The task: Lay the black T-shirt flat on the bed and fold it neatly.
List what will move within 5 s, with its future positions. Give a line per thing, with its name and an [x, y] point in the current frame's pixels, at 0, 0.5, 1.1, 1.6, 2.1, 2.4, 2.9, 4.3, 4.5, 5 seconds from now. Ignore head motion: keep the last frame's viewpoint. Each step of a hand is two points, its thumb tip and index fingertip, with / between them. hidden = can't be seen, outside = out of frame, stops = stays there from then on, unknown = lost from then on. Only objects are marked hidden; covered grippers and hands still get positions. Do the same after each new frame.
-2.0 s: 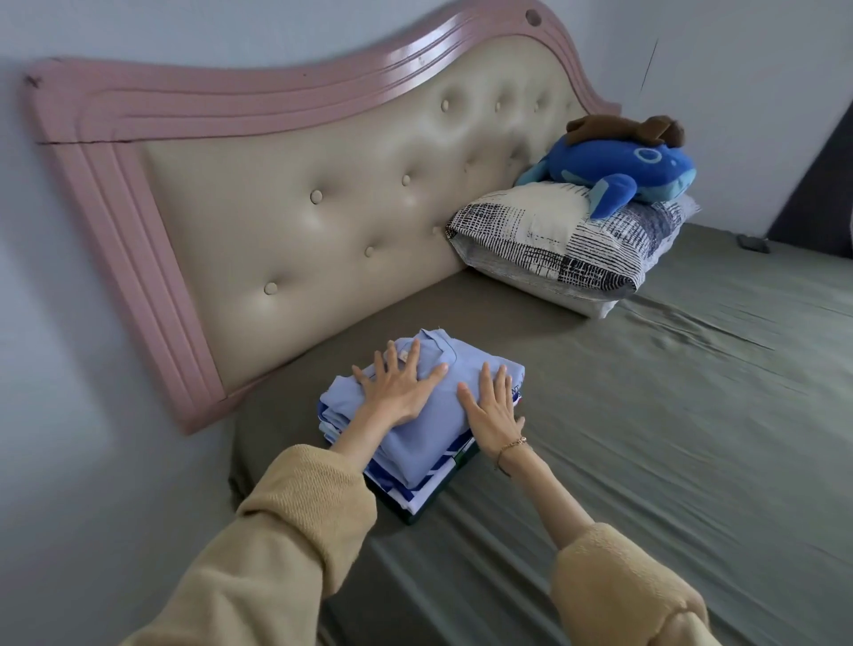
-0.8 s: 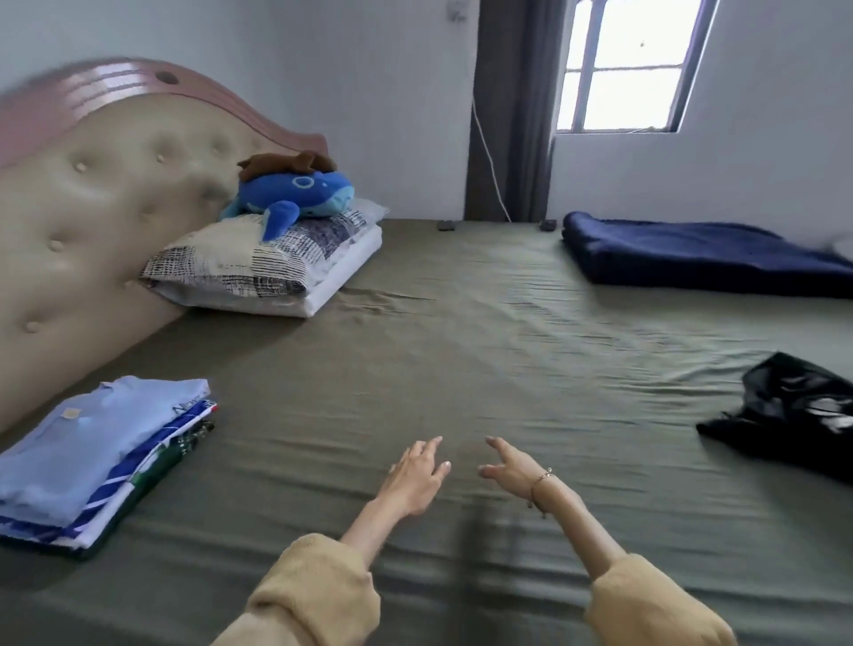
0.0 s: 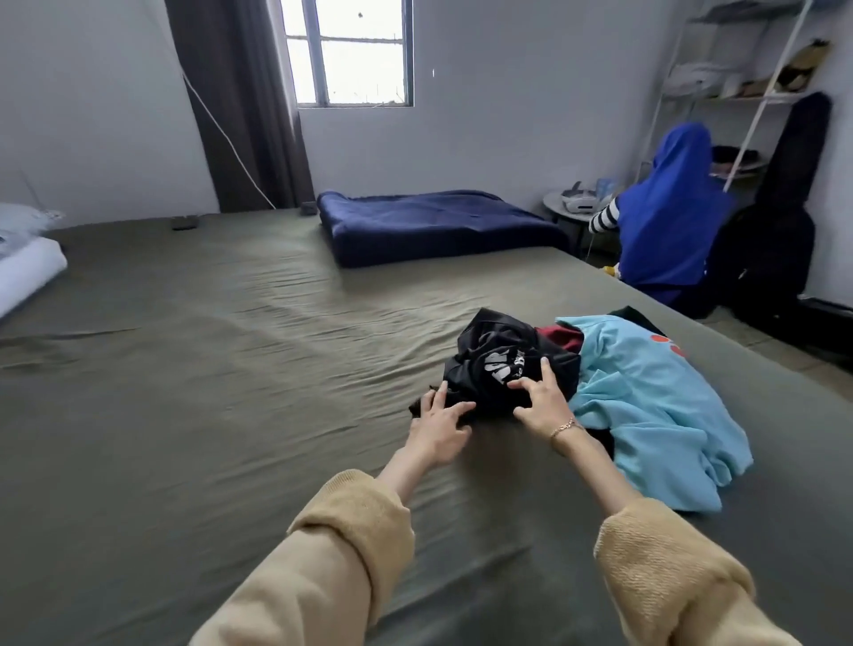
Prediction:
black T-shirt with white lettering: [504, 366] [504, 366] [396, 397] [199, 509] [234, 546] [208, 567] [222, 533] [257, 499] [231, 489] [172, 490]
left hand: [467, 427]/[474, 400] [485, 402]/[479, 394] [291, 335]/[298, 349] outside outside outside outside outside outside outside
right hand: [517, 410]/[506, 384] [514, 401]/[514, 394] [387, 357]/[389, 348] [90, 417]/[107, 406] outside [88, 567]/[91, 571] [187, 516]/[178, 488] [298, 419]/[322, 421] [226, 337]/[253, 330] outside

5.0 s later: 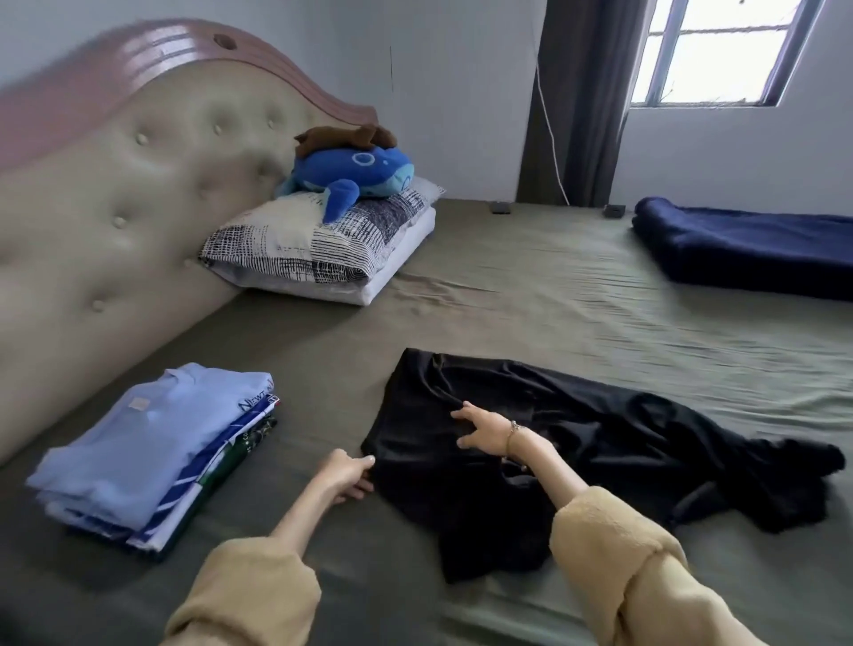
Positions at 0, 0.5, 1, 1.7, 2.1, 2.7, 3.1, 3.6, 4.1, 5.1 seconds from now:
black T-shirt with white lettering: [560, 440] [564, 449] [572, 454] [606, 438] [613, 423] [608, 496] [595, 483] [608, 311] [589, 391] [593, 479]
left hand: [375, 459]/[370, 477] [403, 483]/[416, 480] [440, 456]/[420, 472] [449, 398]/[466, 400] [439, 349]/[456, 351] [425, 492]/[431, 513] [460, 446]/[468, 457] [548, 199]/[557, 220] [444, 406]/[433, 395] [413, 538]/[391, 504]
right hand: [458, 440]/[451, 407] [576, 515]/[582, 459] [672, 518]/[736, 517] [754, 448]/[763, 452] [837, 441]/[830, 445] outside/[841, 585] [741, 486]/[747, 495] [788, 215]/[743, 214] [799, 450]/[785, 449] outside

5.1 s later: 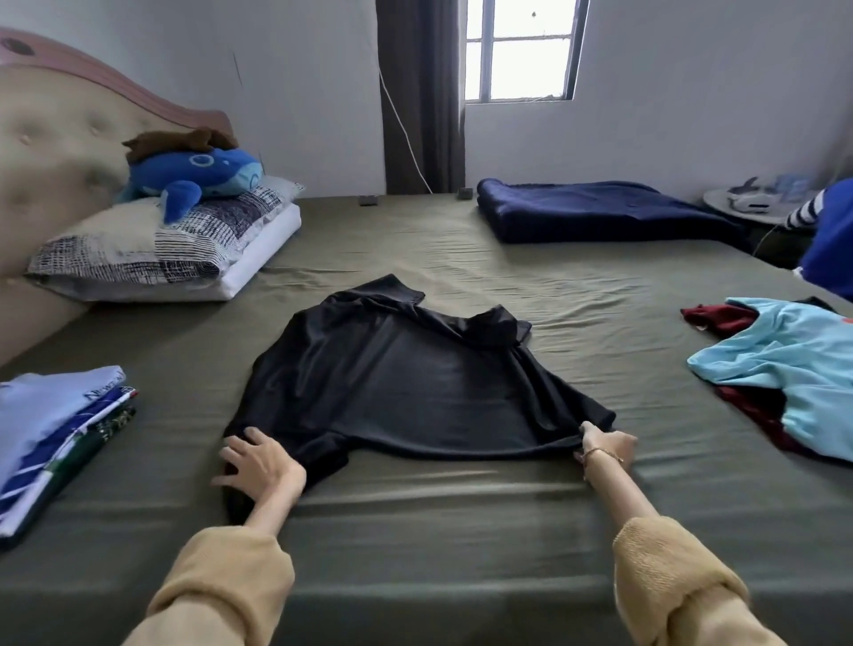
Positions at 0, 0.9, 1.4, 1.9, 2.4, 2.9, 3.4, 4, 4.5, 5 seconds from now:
black T-shirt with white lettering: [407, 384] [401, 367] [421, 349] [431, 360] [412, 372] [438, 385] [416, 387] [419, 391] stops
left hand: [270, 463]/[249, 443] [559, 401]/[589, 381] [549, 369]/[541, 360] [578, 360]/[570, 349] [557, 395]/[550, 376] [359, 418]/[357, 403] [256, 442]/[238, 449] [269, 446]/[246, 463] [253, 475]/[240, 484] [243, 486]/[224, 483]
right hand: [578, 425]/[605, 437] [605, 438]/[617, 427] [628, 456]/[640, 453] [617, 431]/[658, 441] [615, 436]/[605, 417] [435, 458]/[428, 445] [323, 452]/[363, 445] [335, 459]/[348, 457] [342, 458]/[351, 457] [360, 481]/[368, 490]

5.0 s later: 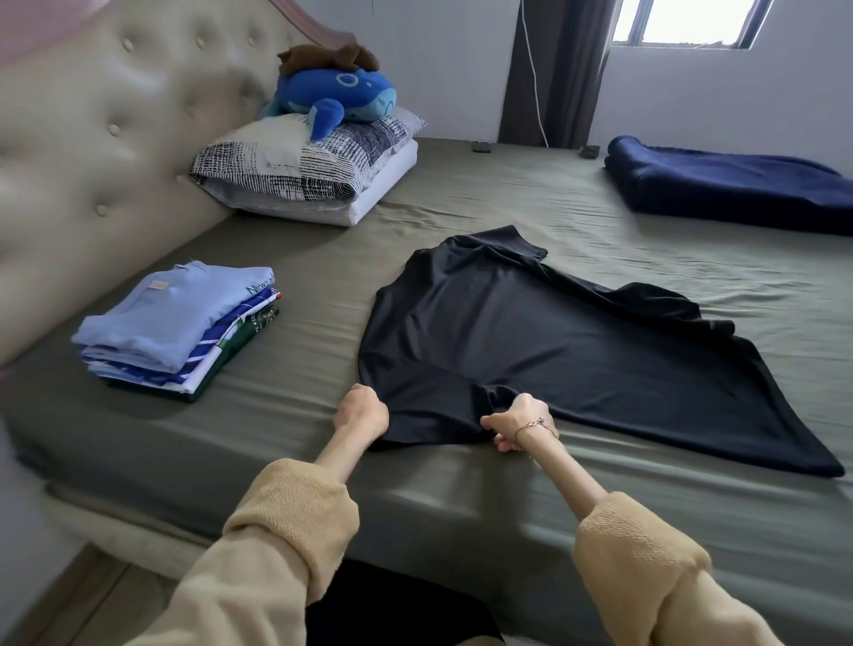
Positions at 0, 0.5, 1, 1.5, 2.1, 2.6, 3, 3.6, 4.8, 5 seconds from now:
black T-shirt with white lettering: [560, 349] [556, 346] [535, 337] [535, 326] [488, 302] [462, 294] [458, 291] [464, 288] [487, 306] [497, 314]
left hand: [373, 398]/[354, 393] [382, 364]/[366, 353] [399, 294]/[379, 309] [383, 297]/[371, 310] [443, 240]/[437, 257] [429, 244]/[422, 245] [435, 235]/[421, 244] [447, 221]/[452, 230] [449, 233]/[446, 242] [465, 240]/[451, 232]
right hand: [486, 420]/[494, 430] [454, 379]/[450, 371] [404, 361]/[400, 346] [404, 332]/[398, 336] [475, 250]/[473, 250] [471, 232]/[468, 231] [478, 230]/[482, 217] [489, 219]/[494, 212] [521, 237]/[529, 240] [552, 259]/[557, 264]

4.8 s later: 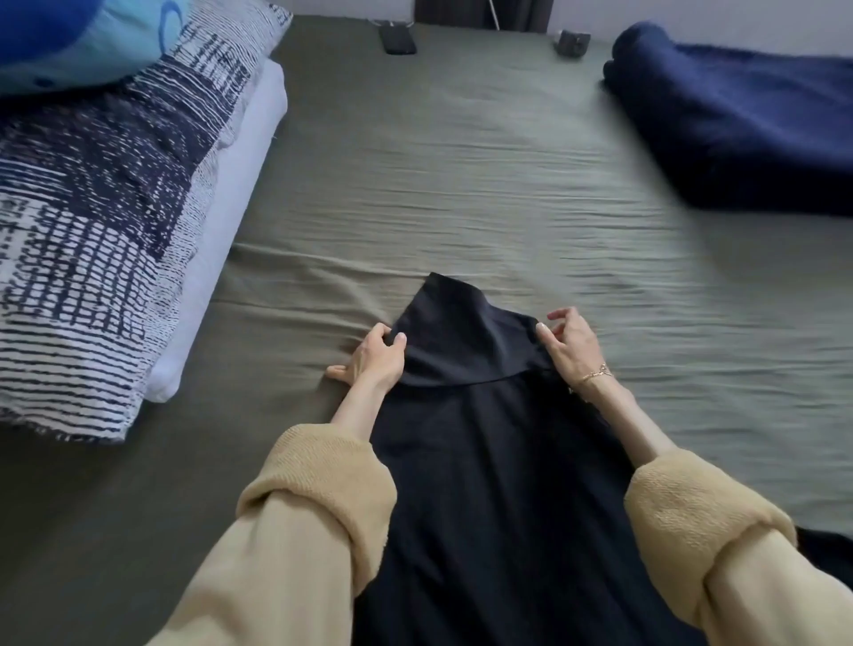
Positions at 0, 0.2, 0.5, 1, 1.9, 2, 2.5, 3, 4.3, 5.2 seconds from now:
black T-shirt with white lettering: [507, 519] [536, 557] [597, 602] [649, 625] [699, 629] [698, 609] [672, 548] [702, 545] [607, 521] [550, 514]
left hand: [396, 331]/[390, 339] [435, 361]/[400, 331] [524, 427]/[535, 368] [612, 468]/[644, 412] [661, 443]/[641, 413] [666, 418]/[646, 408] [710, 396]/[674, 381] [750, 366]/[695, 371] [440, 335]/[405, 311] [441, 296]/[404, 315]
right hand: [539, 327]/[550, 322] [610, 388]/[614, 388] [710, 484]/[711, 456] outside outside outside outside [849, 428]/[837, 396] [569, 366]/[566, 359] [523, 324]/[526, 329]

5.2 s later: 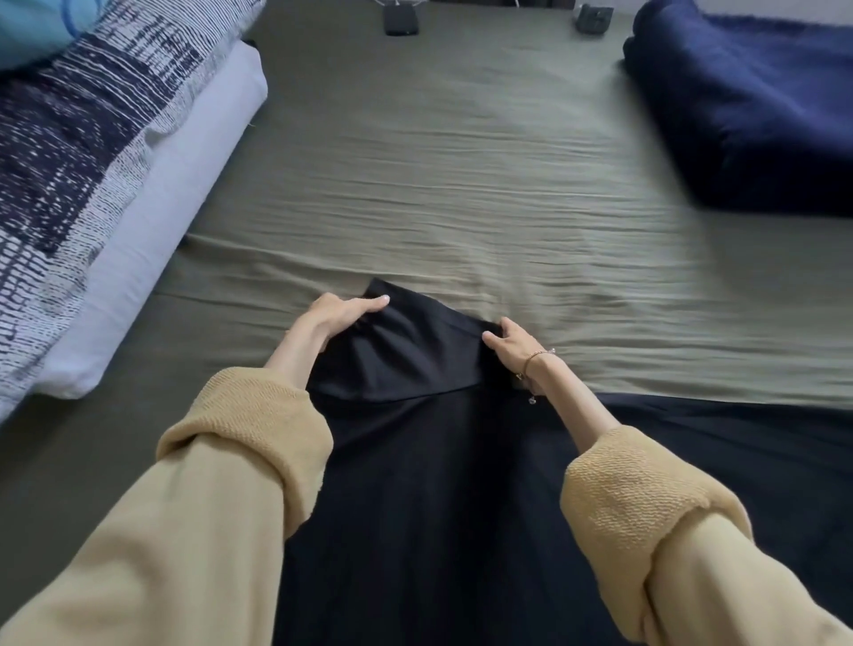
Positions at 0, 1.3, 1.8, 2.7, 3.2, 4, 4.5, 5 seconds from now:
black T-shirt with white lettering: [486, 546] [506, 564] [515, 626] outside outside outside outside outside
left hand: [391, 299]/[360, 316] [270, 406]/[266, 416] [233, 438]/[231, 444] outside outside outside outside outside
right hand: [483, 334]/[488, 339] [312, 461]/[323, 402] [286, 547]/[303, 472] outside outside outside outside outside

